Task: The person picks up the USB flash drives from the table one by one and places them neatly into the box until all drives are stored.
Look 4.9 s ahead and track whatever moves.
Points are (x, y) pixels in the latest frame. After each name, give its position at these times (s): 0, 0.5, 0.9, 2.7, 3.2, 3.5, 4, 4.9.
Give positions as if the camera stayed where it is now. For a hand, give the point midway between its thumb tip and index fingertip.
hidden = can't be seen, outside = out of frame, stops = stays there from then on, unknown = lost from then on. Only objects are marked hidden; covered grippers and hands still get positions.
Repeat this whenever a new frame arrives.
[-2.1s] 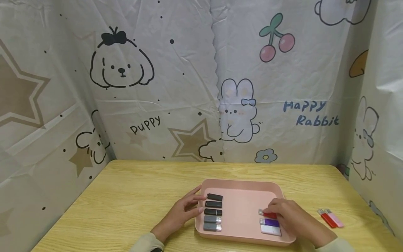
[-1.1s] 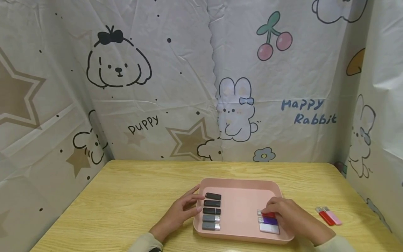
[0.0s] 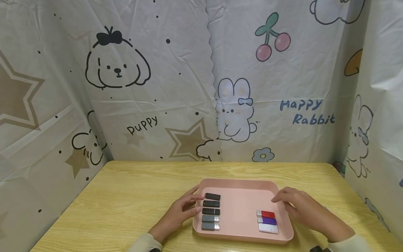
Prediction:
red USB flash drive: hidden hidden hidden (321, 215) (320, 215) (318, 215) (312, 214) (301, 214)
right hand: (270, 202) (289, 198) (303, 205) (309, 209) (308, 208) (305, 208) (297, 208) (287, 208)

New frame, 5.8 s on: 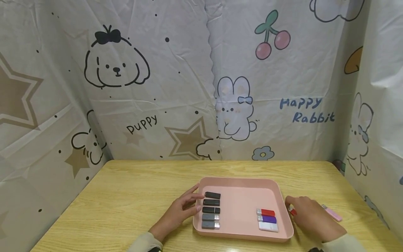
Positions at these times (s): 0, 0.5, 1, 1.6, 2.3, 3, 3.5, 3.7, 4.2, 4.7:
red USB flash drive: (296, 213) (294, 207) (290, 196) (272, 196) (265, 201) (265, 203) stops
right hand: (281, 208) (280, 199) (280, 192) (262, 195) (252, 201) stops

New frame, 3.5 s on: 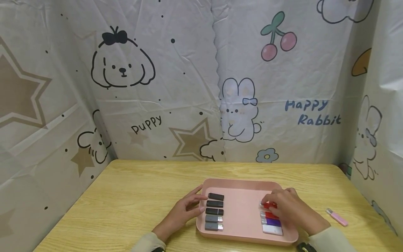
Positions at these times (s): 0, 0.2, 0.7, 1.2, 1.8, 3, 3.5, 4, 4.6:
right hand: (258, 205) (258, 206) (257, 205) (258, 205) (258, 207) (267, 201) (279, 197) (298, 196) (314, 200)

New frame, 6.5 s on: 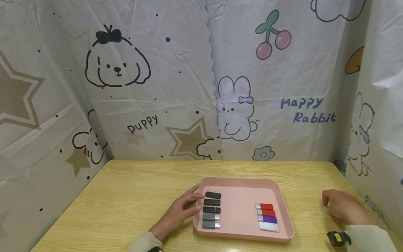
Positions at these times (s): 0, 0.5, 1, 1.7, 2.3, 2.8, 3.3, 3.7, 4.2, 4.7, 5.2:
pink USB flash drive: (331, 213) hidden hidden (303, 207) (294, 207) (292, 207) (292, 208) (292, 208) (292, 208) (292, 208) (291, 204)

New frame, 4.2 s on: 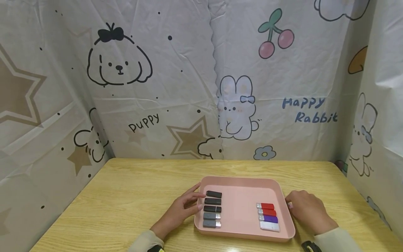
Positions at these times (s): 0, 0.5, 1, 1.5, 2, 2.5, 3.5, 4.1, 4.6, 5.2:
pink USB flash drive: (293, 208) (294, 208) (293, 204) (292, 200) (291, 196) (281, 187) (268, 195) (266, 198) stops
right hand: (279, 202) (278, 202) (277, 202) (278, 202) (277, 189) (268, 186) (255, 194) (253, 196) stops

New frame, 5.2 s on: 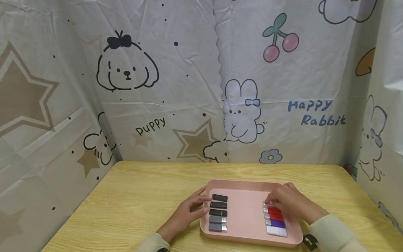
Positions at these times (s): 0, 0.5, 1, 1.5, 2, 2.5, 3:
right hand: (260, 201) (263, 198) (273, 196) (279, 196) stops

